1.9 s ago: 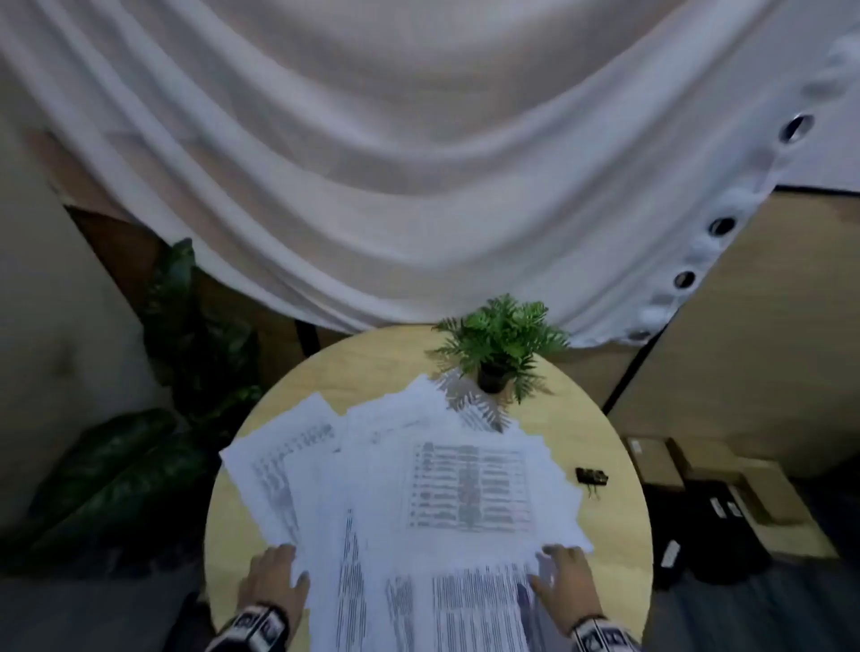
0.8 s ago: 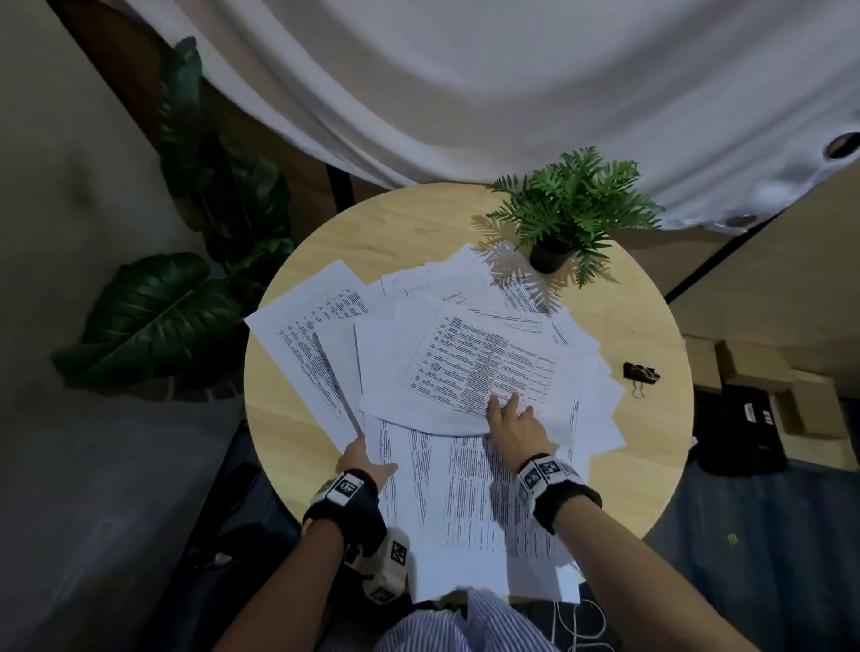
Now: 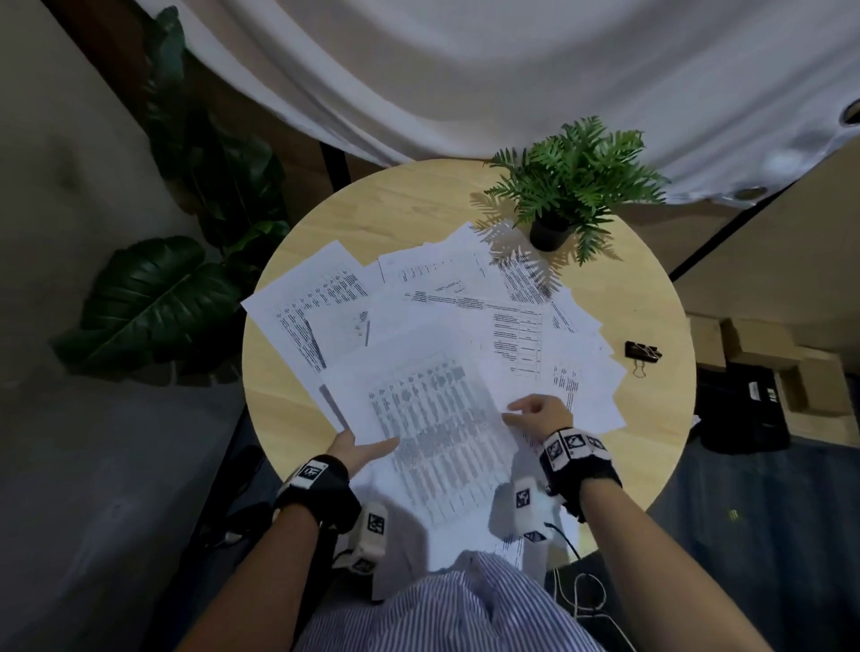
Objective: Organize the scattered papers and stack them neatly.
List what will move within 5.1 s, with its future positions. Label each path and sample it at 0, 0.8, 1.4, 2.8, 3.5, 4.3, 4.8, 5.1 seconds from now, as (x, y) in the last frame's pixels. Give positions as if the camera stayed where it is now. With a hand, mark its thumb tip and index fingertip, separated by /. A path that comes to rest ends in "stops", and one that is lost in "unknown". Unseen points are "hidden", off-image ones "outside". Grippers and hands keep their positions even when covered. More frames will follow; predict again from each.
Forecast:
printed white papers: (437, 410) (419, 374) (416, 375) (427, 377) (435, 389) (401, 403) (395, 404) (404, 404)
left hand: (394, 439)/(345, 430) (330, 431)/(290, 444) (347, 402)/(325, 430) (317, 433)/(323, 439) (348, 418)/(336, 429) (311, 419)/(303, 399) (335, 418)/(306, 406) (360, 398)/(339, 396)
right hand: (505, 412)/(518, 406) (519, 359)/(525, 374) (560, 287)/(577, 309) (509, 385)/(510, 381) (536, 382)/(535, 390) (514, 419)/(536, 413) (589, 310)/(603, 308) (423, 407)/(445, 401)

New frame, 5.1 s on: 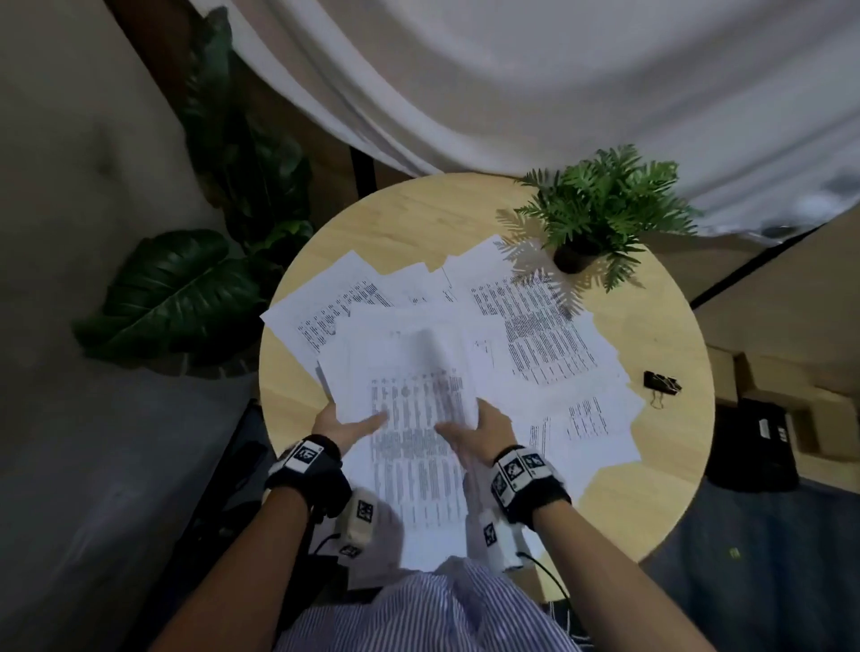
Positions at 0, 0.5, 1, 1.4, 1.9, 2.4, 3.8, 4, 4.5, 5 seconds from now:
printed white papers: (419, 417) (396, 424) (396, 422) (396, 424) (416, 414) (466, 403) (418, 405) (412, 407) (417, 413) (414, 420)
left hand: (375, 407)/(354, 402) (331, 434)/(304, 416) (313, 425)/(287, 410) (319, 419)/(304, 403) (352, 399)/(340, 386) (373, 398)/(368, 403) (325, 389)/(315, 390) (333, 399)/(318, 398) (311, 404)/(299, 403) (335, 417)/(317, 416)
right hand: (439, 422)/(460, 417) (475, 373)/(490, 378) (541, 354)/(575, 349) (547, 378)/(563, 356) (591, 309)/(574, 280) (548, 380)/(554, 419) (520, 390)/(556, 399) (475, 423)/(510, 424) (555, 417)/(604, 411) (616, 367)/(609, 364)

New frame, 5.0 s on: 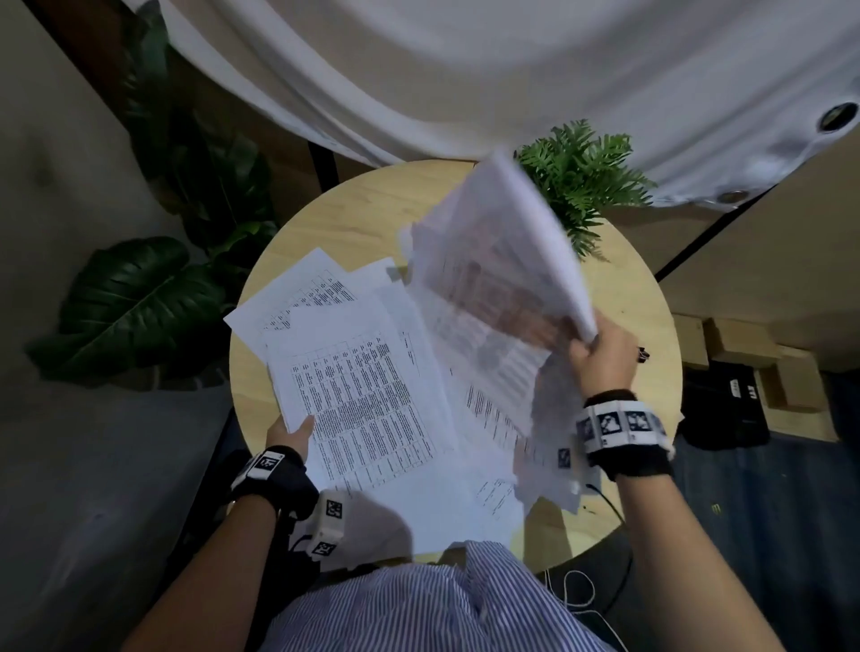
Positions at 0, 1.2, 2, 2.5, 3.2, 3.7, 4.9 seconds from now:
printed white papers: (390, 410) (398, 403) (394, 397) (382, 396) (401, 384) (390, 404) (350, 402)
left hand: (312, 416)/(293, 417) (333, 432)/(315, 437) (357, 401)/(323, 412) (332, 415)/(276, 421) (319, 385)/(306, 412) (343, 434)/(309, 428) (289, 435)/(272, 408)
right hand: (580, 340)/(575, 337) (539, 301)/(543, 316) (424, 400)/(462, 399) (486, 371)/(527, 366) (510, 307)/(514, 312) (529, 414)/(577, 433) (462, 350)/(478, 361)

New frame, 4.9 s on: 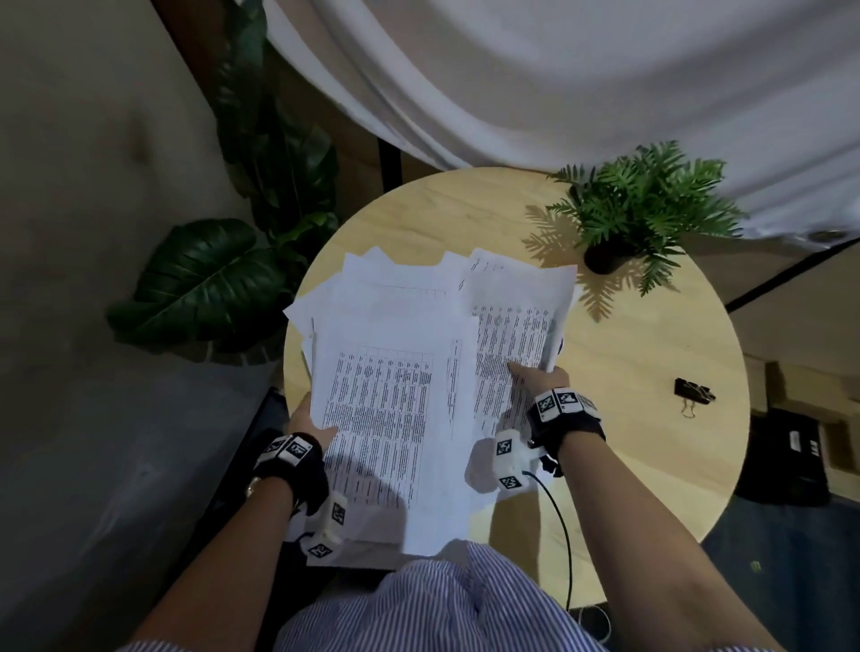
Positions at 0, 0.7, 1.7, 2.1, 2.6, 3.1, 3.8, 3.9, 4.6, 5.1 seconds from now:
printed white papers: (396, 403) (456, 417) (384, 369) (404, 390) (401, 398) (423, 407) (442, 388) (448, 373) (544, 262) (550, 313)
left hand: (334, 427)/(319, 398) (400, 427)/(381, 397) (323, 386)/(296, 370) (323, 400)/(319, 371) (343, 411)/(332, 385) (369, 417)/(334, 397) (387, 409)/(340, 400) (387, 407)/(357, 409) (474, 299)/(410, 258) (420, 308)/(412, 304)
right hand: (516, 366)/(531, 380) (697, 261)/(710, 263) (515, 417)/(521, 390) (514, 374)/(558, 376) (509, 372)/(516, 371) (624, 273)/(645, 264) (496, 398)/(539, 394) (505, 396)/(525, 379) (606, 313)/(611, 294) (624, 336)/(641, 324)

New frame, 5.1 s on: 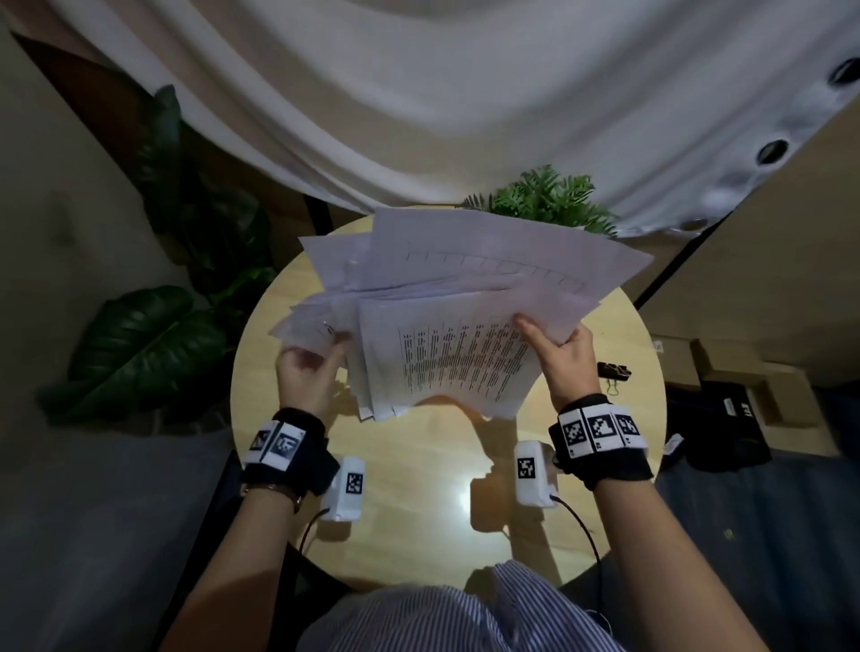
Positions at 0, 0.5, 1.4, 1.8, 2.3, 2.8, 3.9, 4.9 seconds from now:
printed white papers: (454, 316) (459, 316) (451, 333) (430, 333) (474, 313) (455, 355) (450, 345) (468, 321)
left hand: (342, 331)/(335, 329) (403, 325)/(319, 270) (408, 333)/(397, 299) (404, 328)/(394, 305) (349, 350)/(342, 347) (364, 325)/(343, 318) (384, 324)/(378, 306) (398, 245)/(417, 254)
right hand: (520, 325)/(528, 311) (504, 323)/(514, 304) (510, 265)/(510, 218) (443, 303)/(452, 229) (570, 280)/(568, 274) (559, 359)/(595, 313) (517, 334)/(514, 310) (538, 300)/(590, 251)

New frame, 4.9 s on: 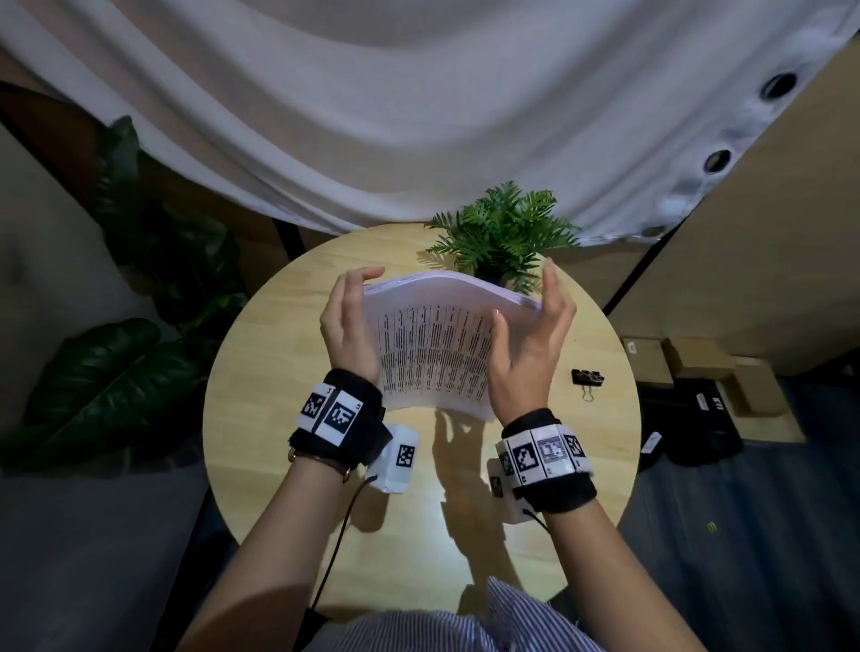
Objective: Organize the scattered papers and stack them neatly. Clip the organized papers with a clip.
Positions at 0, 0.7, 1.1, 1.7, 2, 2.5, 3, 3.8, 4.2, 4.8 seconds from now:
printed white papers: (437, 343) (444, 337) (453, 348) (448, 368) (446, 369) (444, 412) (441, 448) (431, 483) (425, 483) (416, 485)
black binder clip: (587, 379) (587, 379) (587, 379) (587, 379) (587, 379) (593, 374) (565, 379) (443, 414) (438, 417) (443, 388)
left hand: (361, 273)/(382, 278) (405, 309)/(392, 299) (412, 334)/(403, 327) (424, 386)/(406, 388) (411, 354)/(407, 353) (415, 344)/(416, 354) (411, 373)/(411, 379) (404, 398)/(399, 402) (396, 400)/(392, 398) (393, 403)/(395, 409)
right hand: (504, 317)/(549, 268) (494, 318)/(500, 304) (497, 340)/(503, 333) (478, 385)/(481, 382) (481, 387)/(483, 380) (584, 370)/(593, 358) (580, 380)/(573, 378) (450, 395)/(453, 395) (444, 419)/(451, 390) (455, 396)/(463, 370)

